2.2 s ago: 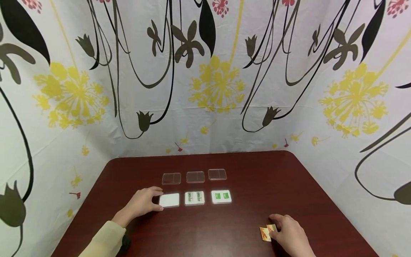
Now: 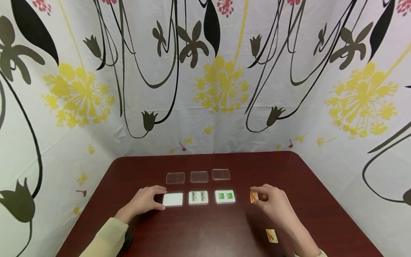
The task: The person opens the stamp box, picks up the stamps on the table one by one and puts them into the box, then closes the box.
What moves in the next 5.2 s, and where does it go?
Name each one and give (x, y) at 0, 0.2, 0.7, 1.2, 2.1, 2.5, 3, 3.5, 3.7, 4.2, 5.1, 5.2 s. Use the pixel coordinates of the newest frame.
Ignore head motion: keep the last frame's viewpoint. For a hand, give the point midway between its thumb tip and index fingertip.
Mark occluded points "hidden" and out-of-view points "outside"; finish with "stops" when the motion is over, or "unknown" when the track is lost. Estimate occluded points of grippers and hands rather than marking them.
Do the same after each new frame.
orange and yellow stamp: (254, 197) (245, 194) (221, 190) (194, 186) (173, 193) (175, 196) (176, 198) stops
right hand: (255, 197) (246, 193) (222, 188) (196, 184) (176, 191) (178, 193) (180, 196) (180, 198) (180, 198) (180, 197) (191, 189) (195, 189)

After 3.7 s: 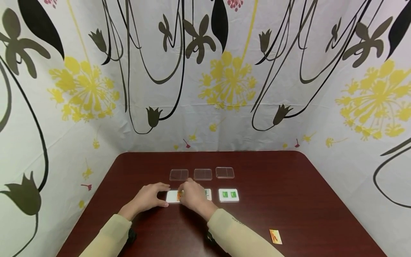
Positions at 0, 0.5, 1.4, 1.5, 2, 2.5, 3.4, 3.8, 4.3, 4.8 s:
right hand: (183, 195) (184, 195) (195, 187) (198, 187) (215, 195) (242, 206) (267, 228) (267, 229) (269, 228) (274, 231)

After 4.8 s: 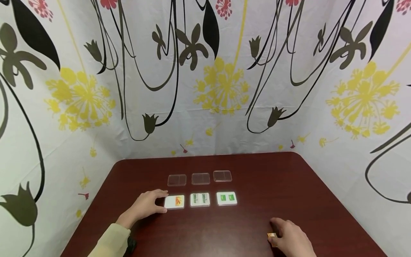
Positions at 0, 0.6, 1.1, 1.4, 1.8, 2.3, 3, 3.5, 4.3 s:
orange and yellow stamp: (272, 237) (273, 236) (272, 236) (268, 229) (261, 223) (251, 212) (227, 200) (205, 192) (177, 189)
right hand: (272, 231) (273, 235) (273, 238) (269, 228) (263, 223) (254, 212) (232, 201) (207, 192) (180, 189)

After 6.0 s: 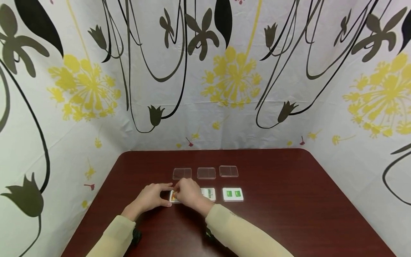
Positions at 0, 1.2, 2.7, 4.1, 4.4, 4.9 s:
clear plastic box lid: (182, 173) (182, 173) (180, 175) (180, 176) (180, 180) (180, 188)
left hand: (177, 196) (177, 196) (180, 176) (179, 178) (179, 182) (178, 192)
right hand: (179, 193) (179, 188) (189, 175) (189, 176) (189, 180) (189, 190)

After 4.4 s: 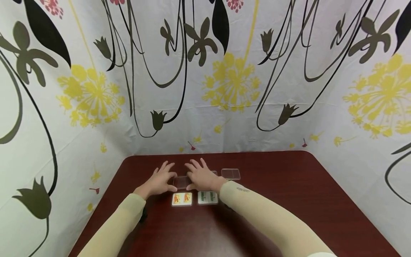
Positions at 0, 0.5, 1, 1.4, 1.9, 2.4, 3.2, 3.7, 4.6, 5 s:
clear plastic box lid: (182, 183) (182, 191) (182, 198) stops
left hand: (181, 185) (180, 194) (180, 199) (180, 200) (180, 201) (180, 202) (181, 202) (182, 199) (197, 180) (202, 174)
right hand: (191, 183) (191, 192) (190, 199) (190, 200) (191, 202) (191, 204) (192, 206) (191, 206) (209, 180) (215, 177)

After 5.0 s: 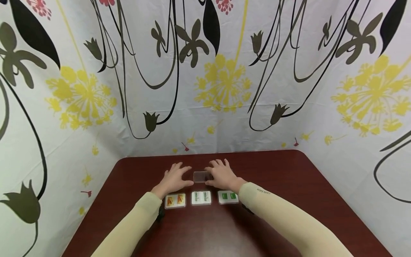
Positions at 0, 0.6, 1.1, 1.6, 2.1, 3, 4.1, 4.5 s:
clear plastic box lid: (202, 176) (202, 177) (202, 177) (202, 177) (202, 177) (202, 180) (202, 197) (201, 198)
right hand: (208, 177) (211, 176) (211, 177) (211, 178) (211, 179) (211, 181) (210, 198) (210, 199)

